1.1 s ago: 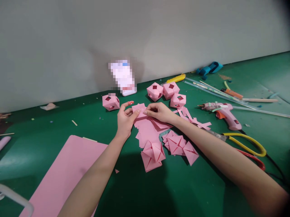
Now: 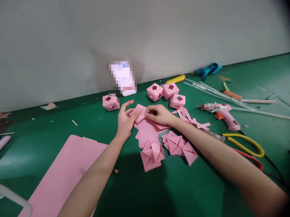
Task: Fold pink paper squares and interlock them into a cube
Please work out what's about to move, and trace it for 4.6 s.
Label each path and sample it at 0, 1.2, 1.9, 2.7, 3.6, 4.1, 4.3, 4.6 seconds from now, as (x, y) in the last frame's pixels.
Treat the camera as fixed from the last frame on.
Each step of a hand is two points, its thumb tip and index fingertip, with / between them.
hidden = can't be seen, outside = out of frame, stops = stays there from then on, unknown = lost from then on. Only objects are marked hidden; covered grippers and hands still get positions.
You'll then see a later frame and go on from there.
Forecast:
folded pink paper square unit: (140, 113) (139, 115) (140, 114) (182, 154) stops
creased pink paper square: (160, 125) (160, 125) (160, 125) (159, 127) (146, 110) (141, 112) stops
left hand: (141, 110)/(133, 102) (138, 108)/(131, 102) (131, 103)/(130, 102) (141, 110)/(140, 107) (132, 109)/(140, 105) (141, 112)/(138, 103) stops
right hand: (146, 115)/(147, 117) (144, 114)/(146, 116) (146, 109)/(150, 112) (162, 131)/(166, 124) (154, 107)/(147, 96) (149, 110)/(145, 100) (151, 116)/(142, 107) (148, 119)/(142, 112)

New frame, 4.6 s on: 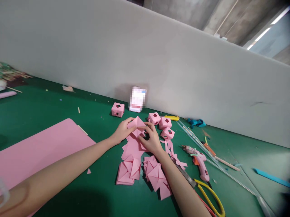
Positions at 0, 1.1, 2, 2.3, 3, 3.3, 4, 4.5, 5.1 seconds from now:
left hand: (138, 126)/(139, 121) (142, 135)/(143, 121) (142, 135)/(143, 124) (142, 134)/(143, 125) (142, 134)/(142, 123) (141, 130)/(138, 120) (141, 130)/(137, 120) (141, 128)/(136, 121) (140, 127)/(134, 120)
right hand: (140, 136)/(138, 128) (140, 131)/(141, 129) (141, 130)/(141, 132) (141, 130)/(141, 132) (141, 129)/(142, 131) (139, 130)/(140, 130) (142, 128)/(142, 133) (142, 128)/(142, 132) (145, 126)/(144, 131)

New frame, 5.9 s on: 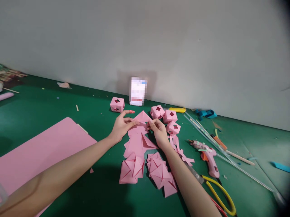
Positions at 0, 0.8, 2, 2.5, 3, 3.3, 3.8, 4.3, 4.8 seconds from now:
creased pink paper square: (143, 120) (143, 124) (144, 125) (143, 125) (143, 126) (142, 125) (141, 126) (141, 123) (142, 121)
left hand: (139, 120)/(134, 113) (142, 125)/(137, 115) (140, 121)/(137, 111) (141, 123)/(137, 114) (141, 123)/(138, 115) (141, 123)/(139, 114) (138, 119)/(134, 112) (140, 121)/(136, 113) (141, 121)/(140, 112)
right hand: (150, 120)/(150, 125) (146, 124)/(149, 128) (145, 123)/(148, 128) (155, 132)/(146, 126) (160, 163)/(142, 160) (148, 118)/(148, 114) (146, 122)/(146, 125) (144, 123)/(145, 121) (141, 125)/(143, 119)

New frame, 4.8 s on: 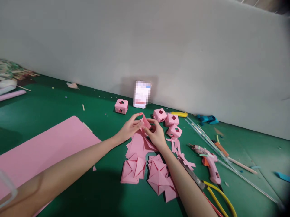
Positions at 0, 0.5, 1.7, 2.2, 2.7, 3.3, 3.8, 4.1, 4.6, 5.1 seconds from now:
left hand: (144, 122)/(143, 114) (142, 124)/(141, 115) (139, 124)/(137, 113) (142, 122)/(137, 114) (141, 126)/(142, 117) (137, 118)/(136, 112) (141, 124)/(138, 113) (141, 121)/(137, 113) (139, 120)/(135, 112) (142, 122)/(136, 112)
right hand: (144, 127)/(146, 121) (147, 124)/(148, 122) (152, 121)/(147, 120) (146, 125)/(147, 125) (145, 126)/(144, 128) (150, 126)/(147, 121) (147, 126)/(145, 125) (147, 126)/(145, 121) (145, 127)/(143, 127) (142, 129)/(142, 126)

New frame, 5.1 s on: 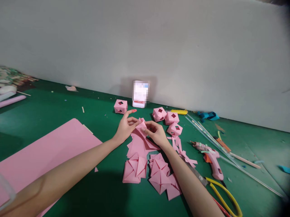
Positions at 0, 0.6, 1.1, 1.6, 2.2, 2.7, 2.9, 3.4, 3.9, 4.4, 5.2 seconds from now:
left hand: (141, 122)/(136, 111) (144, 123)/(139, 115) (144, 124)/(141, 117) (144, 124)/(141, 117) (145, 125)/(141, 116) (144, 125)/(140, 117) (144, 125)/(140, 118) (144, 124)/(140, 119) (143, 123)/(139, 121) (143, 122)/(139, 119) (141, 121)/(138, 118)
right hand: (142, 128)/(142, 125) (145, 125)/(146, 129) (146, 124)/(149, 130) (145, 125)/(148, 129) (147, 123)/(148, 125) (147, 123)/(148, 125) (147, 123)/(148, 124) (148, 122)/(148, 124) (146, 123)/(146, 125) (147, 122)/(148, 127) (145, 123)/(145, 128)

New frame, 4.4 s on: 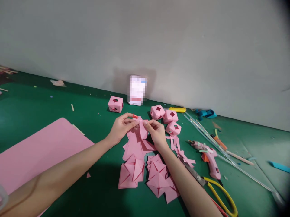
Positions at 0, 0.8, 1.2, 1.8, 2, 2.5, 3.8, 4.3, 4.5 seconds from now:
left hand: (140, 122)/(136, 118) (138, 120)/(134, 116) (140, 122)/(135, 118) (140, 124)/(135, 118) (139, 121)/(134, 116) (138, 120)/(133, 113) (137, 120)/(134, 116) (140, 123)/(136, 117) (140, 124)/(137, 118)
right hand: (144, 121)/(145, 126) (142, 123)/(142, 127) (141, 123)/(143, 129) (143, 121)/(144, 128) (141, 123)/(146, 131) (142, 122)/(147, 131) (140, 126)/(145, 133) (141, 125)/(142, 129) (142, 125)/(143, 130)

